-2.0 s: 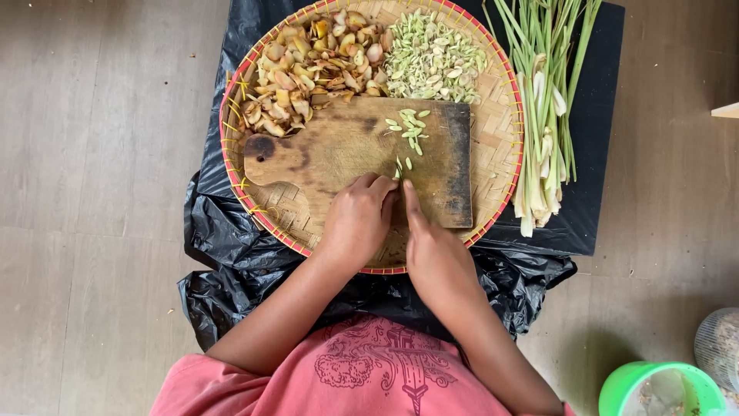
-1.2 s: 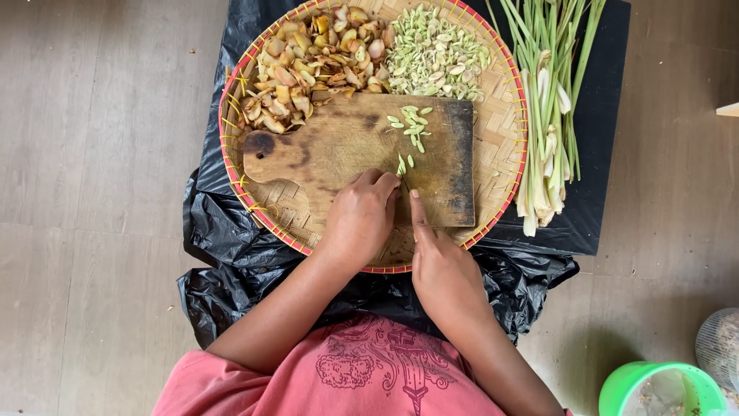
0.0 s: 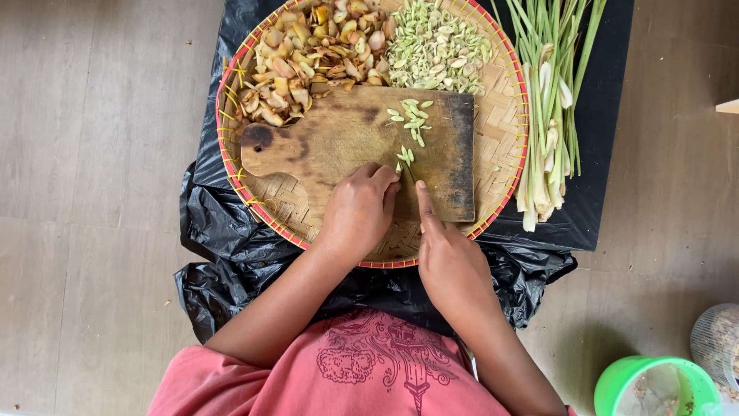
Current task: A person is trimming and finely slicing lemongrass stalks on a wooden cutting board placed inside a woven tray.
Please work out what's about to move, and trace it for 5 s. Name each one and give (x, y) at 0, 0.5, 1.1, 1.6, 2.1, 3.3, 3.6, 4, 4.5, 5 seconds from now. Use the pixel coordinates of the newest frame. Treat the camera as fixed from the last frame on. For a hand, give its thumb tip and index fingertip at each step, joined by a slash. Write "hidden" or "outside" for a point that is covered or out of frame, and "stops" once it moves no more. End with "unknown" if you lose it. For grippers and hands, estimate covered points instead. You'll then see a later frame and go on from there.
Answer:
small knife with wooden handle: (417, 185) (401, 166) (408, 184) (411, 190) (410, 193) (403, 174) (410, 199) (414, 203) (409, 200) (404, 188)
right hand: (430, 235)/(420, 183) (412, 216)/(401, 167) (417, 235)/(407, 184) (423, 240)/(410, 187) (421, 245)/(410, 194) (412, 223)/(402, 176) (422, 249)/(411, 198) (429, 254)/(414, 203) (423, 250)/(410, 198) (414, 232)/(403, 184)

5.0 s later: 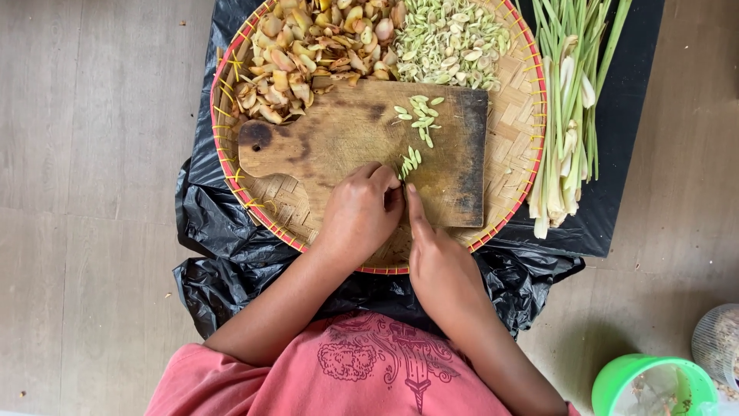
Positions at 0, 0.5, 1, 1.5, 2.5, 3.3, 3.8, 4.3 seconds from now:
small knife with wooden handle: (410, 191) (411, 198) (416, 204) (415, 208) (394, 208) (415, 221) stops
handful of lemongrass slices: (420, 124) (420, 124) (420, 124) (420, 124) (420, 124) (425, 121) (444, 40) (442, 58)
left hand: (391, 193)/(394, 190) (392, 193)/(392, 191) (393, 195)/(390, 194) (393, 195)/(392, 195) (363, 184)/(367, 176) (417, 146)/(417, 97) (411, 31)/(441, 4) (394, 66)/(430, 45)
right hand: (420, 241)/(409, 190) (423, 253)/(410, 201) (430, 259)/(416, 204) (429, 263)/(414, 209) (417, 241)/(397, 217) (433, 147)/(432, 96) (474, 39)/(459, 4) (479, 76)/(450, 50)

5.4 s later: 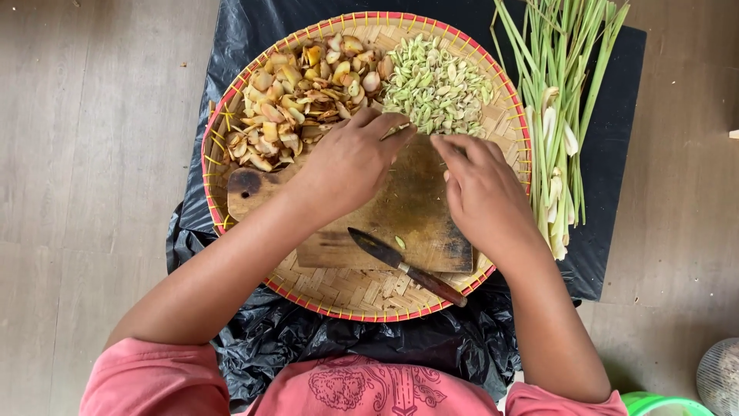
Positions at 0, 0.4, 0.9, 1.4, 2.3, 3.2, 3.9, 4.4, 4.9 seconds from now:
small knife with wooden handle: (404, 267) (404, 267) (404, 267) (404, 267) (406, 263) (450, 243) (487, 171) (487, 164) (483, 165)
left hand: (385, 157)/(405, 137) (378, 193)/(388, 180) (340, 189)/(366, 163) (367, 230)/(381, 208) (363, 244)/(375, 218) (392, 233)/(355, 178) (401, 273)/(405, 221) (373, 202)/(352, 147) (342, 213)/(313, 160)
right hand: (458, 176)/(436, 143) (464, 184)/(438, 139) (409, 234)/(390, 229) (433, 184)/(431, 177) (403, 279)/(397, 253) (457, 261)/(450, 236) (483, 215)/(490, 167) (482, 209)/(474, 173) (482, 212)/(470, 173)

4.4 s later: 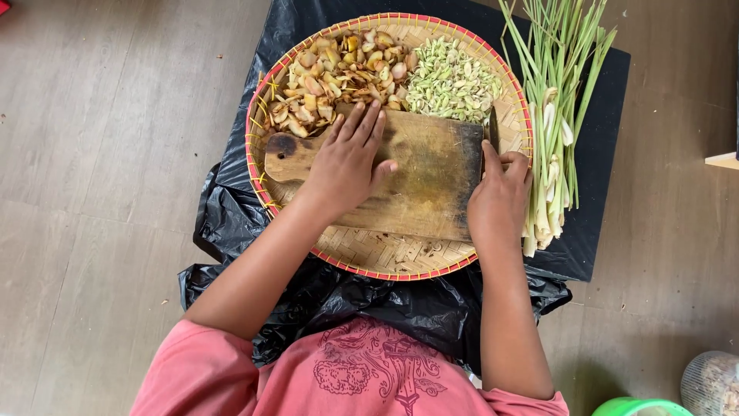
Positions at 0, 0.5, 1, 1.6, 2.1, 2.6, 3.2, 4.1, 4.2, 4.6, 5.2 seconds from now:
small knife with wooden handle: (495, 148) (490, 148) (483, 143) (463, 168) (466, 182) (465, 181) (479, 179) (479, 175) (478, 175) (552, 177) (524, 206)
left hand: (398, 165)/(382, 119) (371, 170)/(348, 125) (388, 151)/(371, 107) (404, 231)/(400, 181) (417, 232)/(408, 177) (421, 234)/(419, 180) (414, 207)/(400, 155) (418, 211)/(398, 156) stops
right hand: (491, 181)/(486, 148) (491, 183)/(483, 147) (492, 183)/(486, 137) (475, 185)/(465, 143) (476, 201)/(469, 160) (474, 197)/(468, 159) (485, 196)/(494, 157) (472, 184)/(483, 153) (473, 184)/(482, 150) (537, 182)/(546, 187) (501, 226)/(503, 183)

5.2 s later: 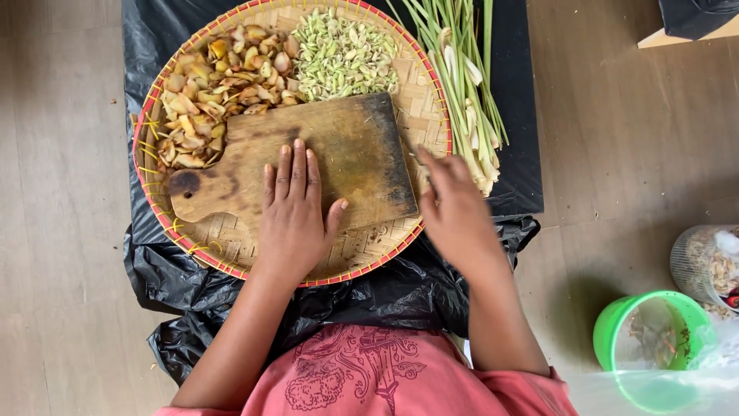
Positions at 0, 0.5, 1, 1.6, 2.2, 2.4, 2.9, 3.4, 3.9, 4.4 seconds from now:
small knife with wooden handle: (425, 176) (405, 171) (435, 158) stops
left hand: (347, 204)/(311, 155) (351, 202)/(317, 153) (473, 169)/(507, 123) (462, 94)/(489, 89) (449, 103)/(497, 85) (445, 99)/(487, 73) (462, 144)/(468, 136) (464, 150)/(471, 147) (455, 141)/(483, 151) (449, 169)/(464, 183)
right hand: (426, 195)/(415, 150) (412, 188)/(404, 147) (510, 148)/(532, 117) (505, 127)/(509, 98) (457, 137)/(497, 88) (466, 131)/(471, 88) (497, 126)/(488, 86) (489, 144)/(488, 91) (502, 156)/(487, 91) (446, 152)/(472, 87)

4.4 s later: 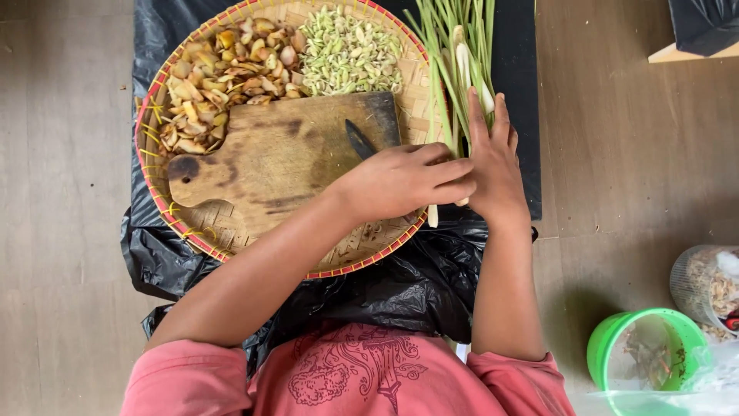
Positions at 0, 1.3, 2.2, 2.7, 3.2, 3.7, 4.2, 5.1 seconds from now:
small knife with wooden handle: (365, 148) (365, 148) (396, 165) (457, 78) (368, 171) (362, 167) (363, 169) (348, 170)
whole lemongrass stalk: (445, 116) (295, 114) (320, 111) (297, 110) (322, 144) (309, 153) (329, 153) (339, 146)
left hand: (443, 171)/(456, 185) (291, 229)/(316, 236) (241, 214)/(271, 201) (217, 204)/(239, 158) (224, 208)/(255, 170) (188, 193)/(216, 145) (334, 172)/(324, 148) (328, 155)/(325, 154)
right hand: (443, 155)/(472, 91) (379, 183)/(389, 145) (406, 186)/(393, 147) (465, 99)/(442, 49) (378, 196)/(358, 146) (375, 198)/(356, 157) (373, 201)/(359, 156) (363, 216)/(345, 165)

